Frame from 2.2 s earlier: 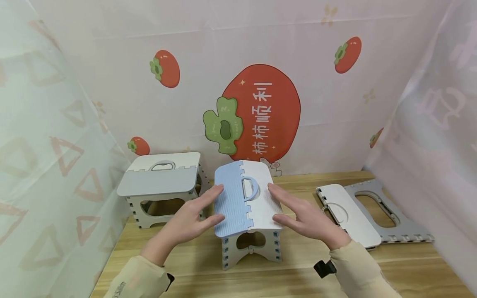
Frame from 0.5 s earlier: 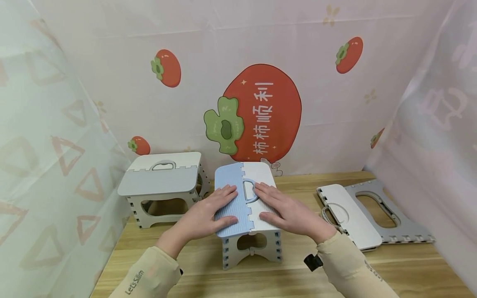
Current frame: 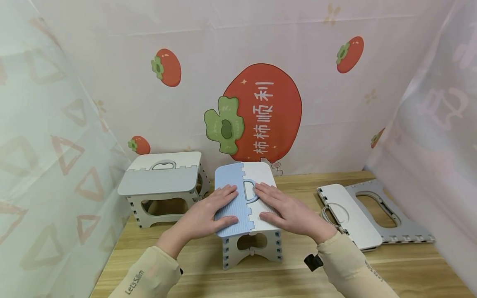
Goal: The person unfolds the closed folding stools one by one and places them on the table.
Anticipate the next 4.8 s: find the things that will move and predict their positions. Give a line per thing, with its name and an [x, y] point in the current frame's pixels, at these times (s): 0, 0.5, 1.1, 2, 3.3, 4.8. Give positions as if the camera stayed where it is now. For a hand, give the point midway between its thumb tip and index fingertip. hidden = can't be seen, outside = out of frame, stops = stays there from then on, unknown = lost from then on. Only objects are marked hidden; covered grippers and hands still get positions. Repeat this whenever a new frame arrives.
blue and white folding stool: hidden [248, 209] [248, 210] [246, 204] [245, 202] [250, 196]

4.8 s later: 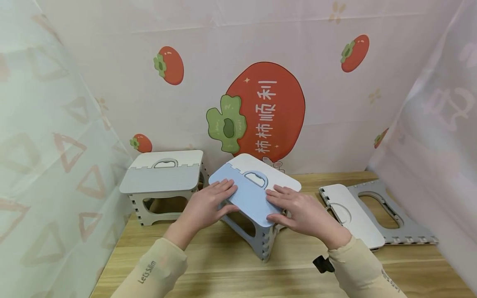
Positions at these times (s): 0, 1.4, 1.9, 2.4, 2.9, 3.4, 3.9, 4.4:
blue and white folding stool: [252, 195] [250, 193] [249, 191] [249, 188] [247, 185] [246, 185] [244, 183] [243, 182]
left hand: [233, 200] [229, 194] [230, 193] [228, 191] [226, 190] [223, 189] [221, 187] [220, 186]
right hand: [264, 210] [264, 205] [267, 200] [268, 196] [267, 193] [267, 190] [265, 187] [264, 185]

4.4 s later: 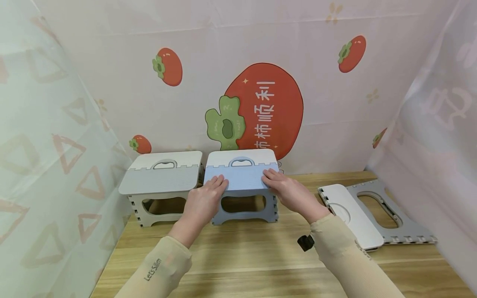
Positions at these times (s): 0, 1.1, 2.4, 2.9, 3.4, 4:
left hand: [219, 186] [218, 184] [222, 189] [224, 193] [239, 202] [250, 212]
right hand: [263, 185] [260, 181] [260, 183] [273, 186] [302, 193] [339, 203]

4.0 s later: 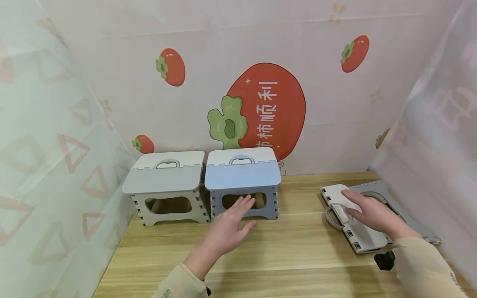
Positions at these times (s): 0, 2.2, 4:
left hand: [252, 212] [272, 223] [294, 226]
right hand: [342, 203] [380, 239] unknown

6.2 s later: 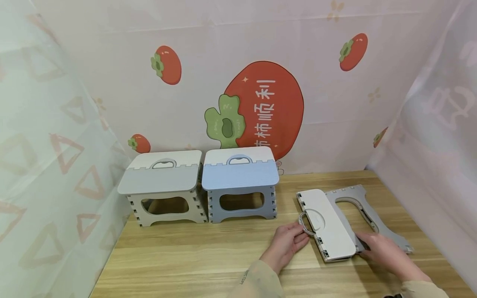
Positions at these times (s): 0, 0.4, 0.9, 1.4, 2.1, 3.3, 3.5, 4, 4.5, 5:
grey and white folding stool: [339, 221] [339, 221] [338, 222] [338, 222] [338, 223] [337, 219] [336, 218] [334, 215] [333, 212] [330, 211]
left hand: [300, 226] [300, 226] [300, 227] [301, 228] [301, 228] [303, 218] [304, 216] [305, 209] [306, 204] [304, 198]
right hand: [356, 244] [356, 245] [356, 245] [357, 245] [357, 246] [355, 245] [355, 245] [353, 245] [351, 243] [347, 242]

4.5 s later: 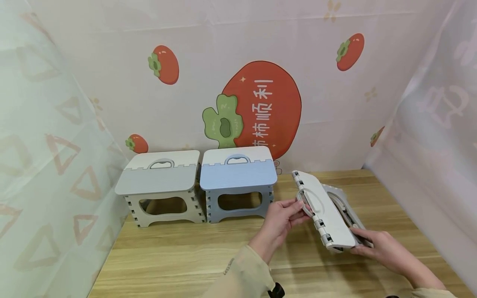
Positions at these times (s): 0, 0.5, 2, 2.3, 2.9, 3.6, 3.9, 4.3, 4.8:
grey and white folding stool: [330, 211] [328, 210] [322, 207] [319, 206] [317, 205] [315, 204] stops
left hand: [303, 203] [302, 197] [300, 184] [300, 181] [301, 177] [302, 176] [304, 173] [305, 171] [305, 170]
right hand: [348, 242] [344, 241] [330, 237] [327, 237] [323, 237] [320, 239] [318, 237] [315, 235] [314, 232]

